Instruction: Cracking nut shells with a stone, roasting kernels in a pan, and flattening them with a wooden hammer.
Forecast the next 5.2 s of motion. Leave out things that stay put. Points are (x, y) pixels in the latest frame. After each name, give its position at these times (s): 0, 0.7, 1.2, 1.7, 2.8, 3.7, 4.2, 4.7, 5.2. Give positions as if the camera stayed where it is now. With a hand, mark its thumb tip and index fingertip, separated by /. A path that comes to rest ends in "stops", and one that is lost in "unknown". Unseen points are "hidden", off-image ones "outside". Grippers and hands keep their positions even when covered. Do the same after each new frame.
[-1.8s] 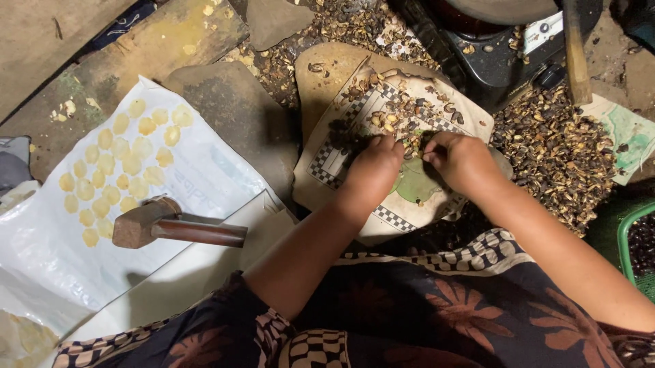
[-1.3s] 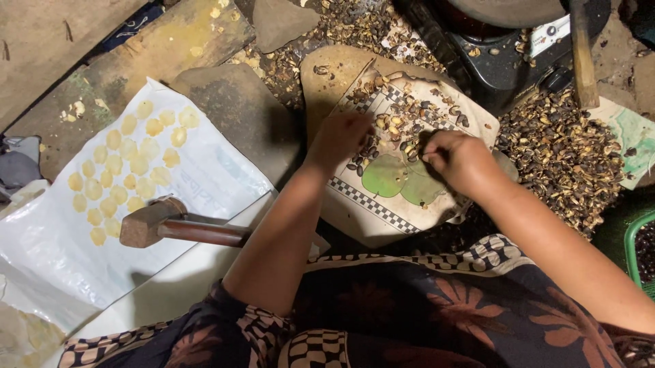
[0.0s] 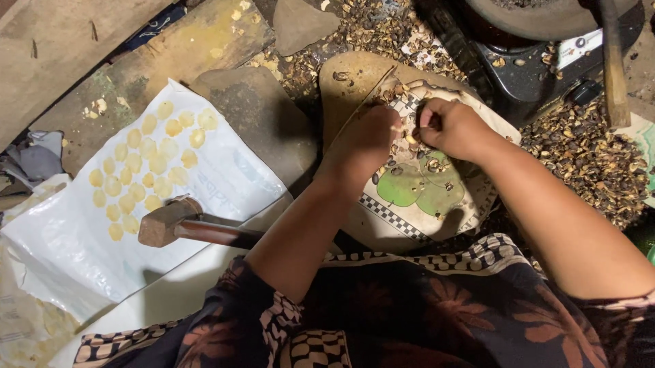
wooden hammer with blocky head: (189, 227) (189, 227) (189, 227) (189, 227) (130, 131) (151, 148) (188, 155) (192, 165) (160, 158)
handful of pale yellow kernels: (395, 128) (366, 156) (369, 147) (274, 114) hidden (193, 177) hidden hidden hidden
left hand: (389, 125)/(394, 125) (367, 130)/(372, 142) (367, 122)/(374, 124) (301, 76)/(327, 72) (226, 145)/(228, 143) (224, 158)/(220, 156) (201, 174)/(199, 166) (203, 170)/(198, 161) (199, 184)/(190, 180)
right hand: (425, 137)/(426, 128) (406, 163)/(396, 159) (409, 147)/(411, 144) (411, 100)/(412, 95) (201, 114)/(222, 120) (209, 144)/(229, 133) (228, 157)/(249, 137) (232, 161)/(244, 156) (209, 156)/(224, 135)

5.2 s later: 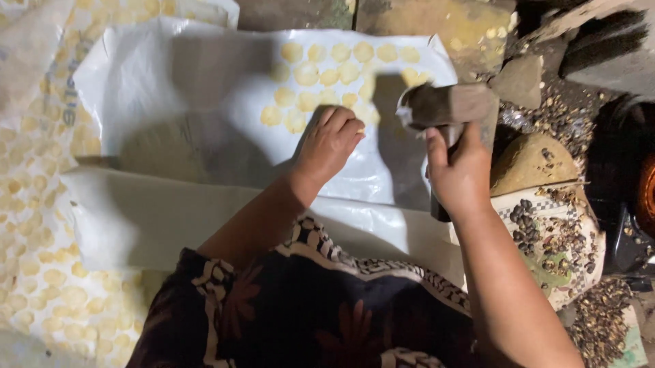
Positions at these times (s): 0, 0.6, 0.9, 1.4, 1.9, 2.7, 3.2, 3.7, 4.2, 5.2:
wooden hammer with blocky head: (446, 125) (425, 147) (399, 130) (435, 125) (376, 140) (434, 125) (381, 141) (354, 124) (356, 129) (347, 132)
left hand: (361, 139)/(361, 129) (349, 139)/(351, 132) (332, 144)/(334, 131) (344, 137)/(345, 131) (336, 156)/(324, 132) (339, 146)/(334, 138) (309, 136)/(304, 135) (311, 136)/(303, 126) (297, 140)/(300, 131) (274, 140)/(274, 124)
right hand: (424, 139)/(439, 131) (412, 153)/(425, 139) (390, 144)/(406, 141) (410, 148)/(423, 146) (367, 152)/(387, 128) (405, 141)/(412, 132) (367, 157)/(385, 147) (345, 143)/(367, 126) (347, 141)/(366, 123) (331, 147)/(356, 135)

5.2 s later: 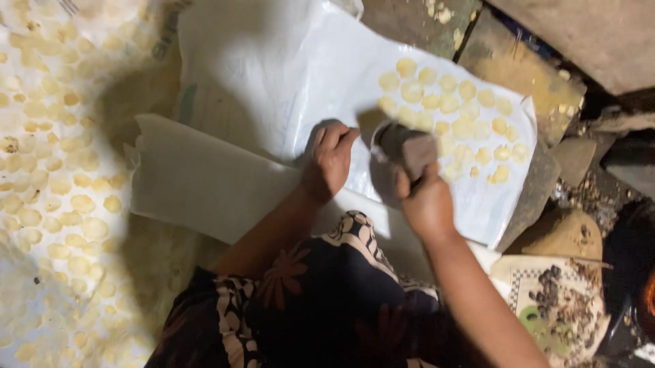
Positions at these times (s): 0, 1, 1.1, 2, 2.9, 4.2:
wooden hammer with blocky head: (408, 158) (394, 149) (423, 127) (385, 140) (486, 198) (486, 198)
left hand: (349, 142)/(357, 128) (333, 139)/(341, 125) (337, 134)/(343, 109) (323, 140)/(331, 115) (313, 109)/(329, 104) outside
right hand: (401, 168)/(424, 165) (387, 164)/(400, 157) (407, 149)/(416, 143) (376, 159)/(394, 154) outside (520, 345)/(524, 340)

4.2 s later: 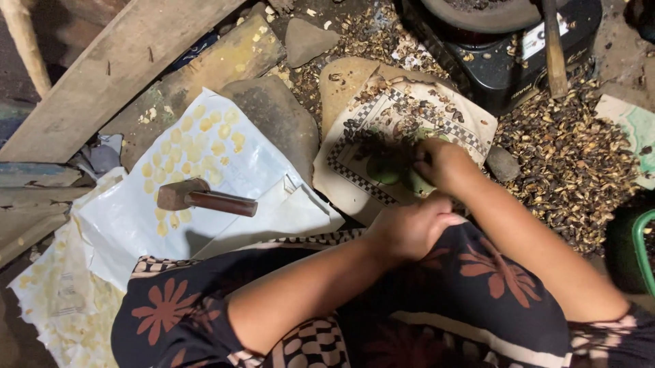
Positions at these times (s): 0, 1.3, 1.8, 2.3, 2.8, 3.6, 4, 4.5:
small rounded grey stone: (503, 163) (503, 163) (503, 163) (503, 163) (503, 163) (503, 163) (503, 163) (473, 165)
left hand: (461, 232)/(447, 223) (375, 166)/(375, 151) (373, 167)/(374, 150) (404, 171)/(402, 159) (402, 177)/(402, 170) (377, 185)/(386, 175) (367, 167)/(355, 135) (380, 178)/(377, 165)
right hand: (418, 166)/(421, 156) (394, 181)/(398, 169) (391, 171)/(396, 169) (400, 162)/(403, 175) (403, 162)/(401, 181) (406, 175)/(408, 175) (380, 144)/(377, 138) (464, 182)/(485, 161)

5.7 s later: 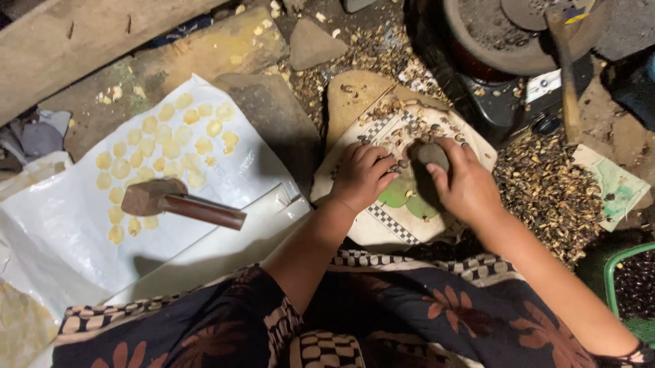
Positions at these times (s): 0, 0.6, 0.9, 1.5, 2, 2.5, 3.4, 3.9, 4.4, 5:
small rounded grey stone: (432, 157) (430, 167) (430, 156) (415, 159) (434, 162) (413, 148) (412, 129) (403, 144) (403, 140) (401, 129)
left hand: (393, 173)/(395, 160) (398, 163)/(399, 160) (403, 160)/(399, 151) (367, 143)/(370, 136) (408, 154)/(415, 149) (379, 135)/(386, 119) (358, 161)/(363, 154) (356, 164)/(360, 155) (358, 161)/(366, 152) (376, 145)/(373, 140)
right hand: (425, 170)/(433, 144) (427, 181)/(431, 152) (424, 170)/(430, 142) (415, 172)/(422, 148) (433, 176)/(439, 147) (416, 159)/(420, 132) (410, 140)/(423, 115) (405, 163)/(405, 139) (403, 150)/(409, 126) (399, 147)/(404, 117)

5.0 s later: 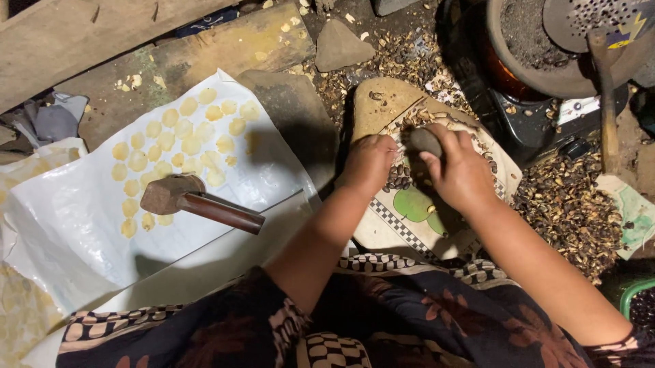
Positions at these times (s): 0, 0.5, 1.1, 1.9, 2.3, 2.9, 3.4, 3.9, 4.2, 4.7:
small rounded grey stone: (425, 143) (412, 140) (391, 157) (389, 151) (406, 143) (442, 149) (424, 145) (432, 144) (480, 157) (454, 143)
left hand: (396, 156)/(393, 150) (385, 163)/(387, 159) (375, 164)/(375, 158) (372, 153)/(377, 136) (382, 182)/(386, 177) (411, 157)/(411, 151) (404, 191)/(397, 176) (387, 192)/(384, 178) (386, 177)/(393, 171) (415, 152)/(421, 127)
right hand: (420, 160)/(427, 131) (409, 155)/(419, 137) (396, 167)/(392, 143) (395, 164)/(395, 138) (403, 153)/(411, 129) (439, 164)/(451, 138) (425, 163)/(422, 134) (431, 160)/(441, 137) (471, 169)/(489, 140) (449, 157)/(462, 129)

